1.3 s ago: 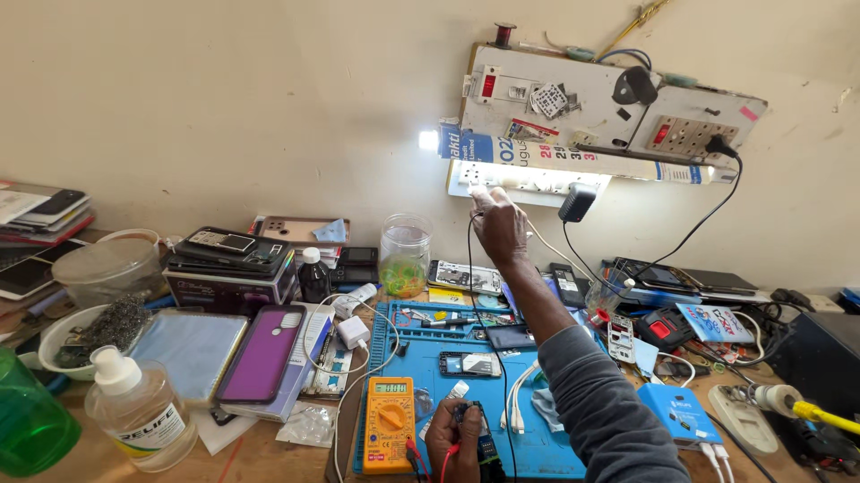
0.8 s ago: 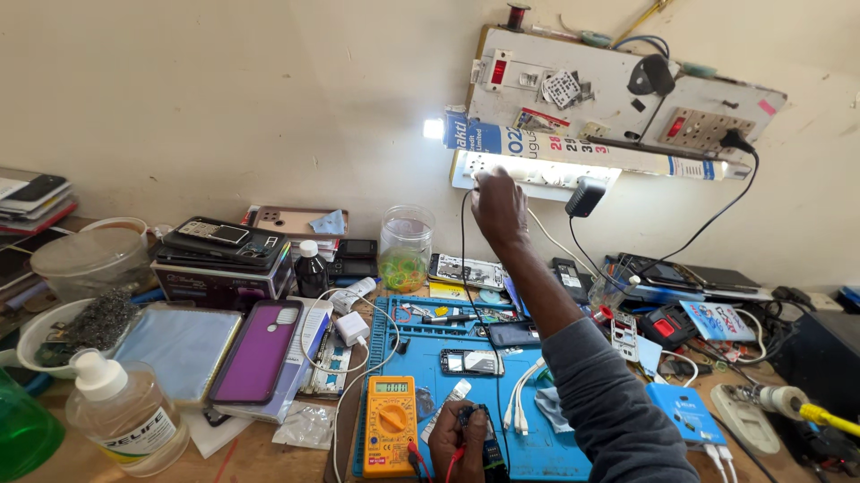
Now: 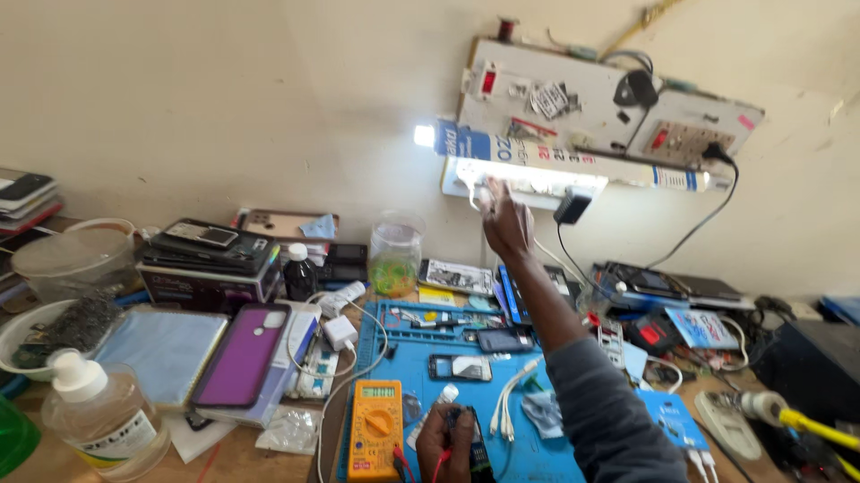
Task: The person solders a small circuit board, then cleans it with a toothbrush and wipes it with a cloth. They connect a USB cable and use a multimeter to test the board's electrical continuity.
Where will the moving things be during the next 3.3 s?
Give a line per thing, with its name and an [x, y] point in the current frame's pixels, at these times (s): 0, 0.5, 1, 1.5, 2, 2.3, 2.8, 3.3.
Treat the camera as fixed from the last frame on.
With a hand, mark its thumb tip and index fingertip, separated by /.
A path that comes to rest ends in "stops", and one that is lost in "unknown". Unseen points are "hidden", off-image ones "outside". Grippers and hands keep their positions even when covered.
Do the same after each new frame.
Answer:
small phone circuit board: [473, 440] [441, 460] [447, 452] [452, 442] [461, 448] [464, 445] [466, 444] [476, 451]
red multimeter probe with lead: [443, 457] [396, 458] [412, 437] [418, 437] [427, 437] [433, 439] [433, 438] [447, 445]
black multimeter probe with lead: [484, 225] outside outside outside hidden hidden hidden hidden
white multi-head USB cable: [515, 380] [515, 380] [515, 380] [515, 380] [514, 370] [505, 368] [500, 367] [522, 358]
left hand: [468, 412]/[467, 409] [430, 418]/[428, 420] [453, 416]/[451, 414] [461, 417]/[455, 420] [474, 426]/[466, 427] [481, 431]/[472, 427] [479, 427]/[471, 427] [491, 438]/[484, 438]
right hand: [483, 192]/[491, 174] outside outside [483, 421]/[489, 401] [486, 429]/[495, 418] [476, 428]/[481, 409] [473, 432]/[480, 423] [500, 410]/[493, 399]

